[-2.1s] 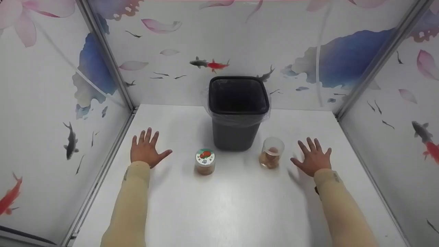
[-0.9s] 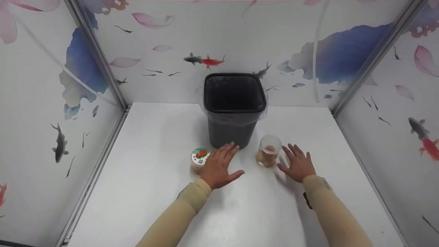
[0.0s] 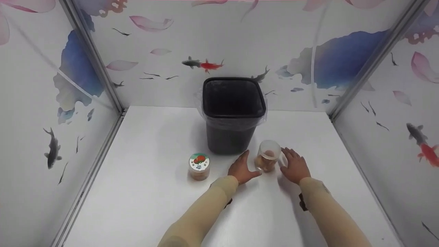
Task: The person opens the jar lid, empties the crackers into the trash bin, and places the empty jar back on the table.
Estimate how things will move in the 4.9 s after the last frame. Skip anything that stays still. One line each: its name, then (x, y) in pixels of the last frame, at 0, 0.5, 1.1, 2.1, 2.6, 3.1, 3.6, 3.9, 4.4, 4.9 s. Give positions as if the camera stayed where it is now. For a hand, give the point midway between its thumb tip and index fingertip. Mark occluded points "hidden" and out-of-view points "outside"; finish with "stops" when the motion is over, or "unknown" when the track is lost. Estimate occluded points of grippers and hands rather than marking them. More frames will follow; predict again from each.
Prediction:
left hand: (257, 161) (263, 158) (267, 158) stops
right hand: (285, 157) (283, 158) (276, 156) (271, 152) stops

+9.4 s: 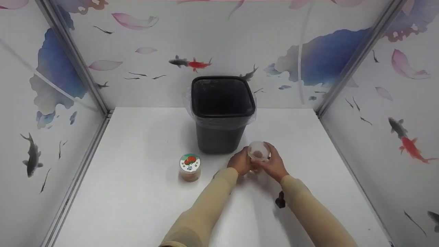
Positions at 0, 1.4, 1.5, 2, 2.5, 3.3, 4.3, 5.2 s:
translucent jar lid: (259, 151) (258, 151) (258, 151) (259, 150) (258, 150) (258, 150) (260, 148) (288, 153)
right hand: (261, 151) (262, 152) (261, 152) (262, 151) (261, 151) (261, 151) (262, 149) (289, 153)

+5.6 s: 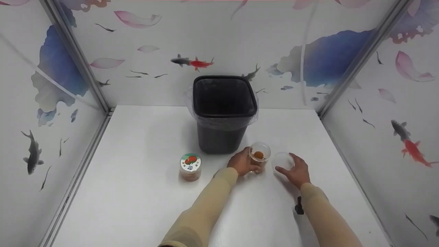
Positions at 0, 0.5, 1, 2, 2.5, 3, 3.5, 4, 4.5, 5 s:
translucent jar lid: (283, 163) (280, 165) (279, 167) (279, 167) stops
right hand: (286, 161) (283, 166) (283, 168) (284, 168) (294, 147) (270, 117) (254, 110) stops

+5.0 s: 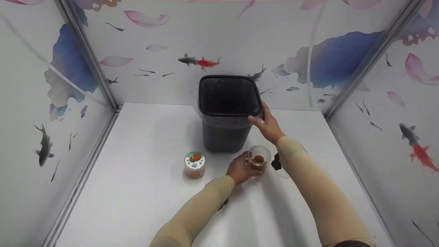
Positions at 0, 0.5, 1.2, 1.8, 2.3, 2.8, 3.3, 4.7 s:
clear plastic jar: (258, 161) (239, 168) (217, 151) (193, 105) (202, 93) (207, 90) stops
golden crackers: (258, 160) (241, 166) (218, 151) (191, 106) (195, 96) (200, 92) hidden hidden
left hand: (260, 162) (243, 169) (221, 154) (196, 109) (203, 97) (207, 92) (210, 87) (211, 87)

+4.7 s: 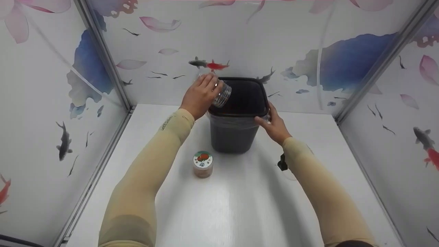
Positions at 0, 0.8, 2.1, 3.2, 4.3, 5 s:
clear plastic jar: (217, 91) (213, 90) (244, 153) (259, 175) stops
left hand: (219, 89) (212, 87) (248, 156) (260, 176) (258, 177) (250, 175)

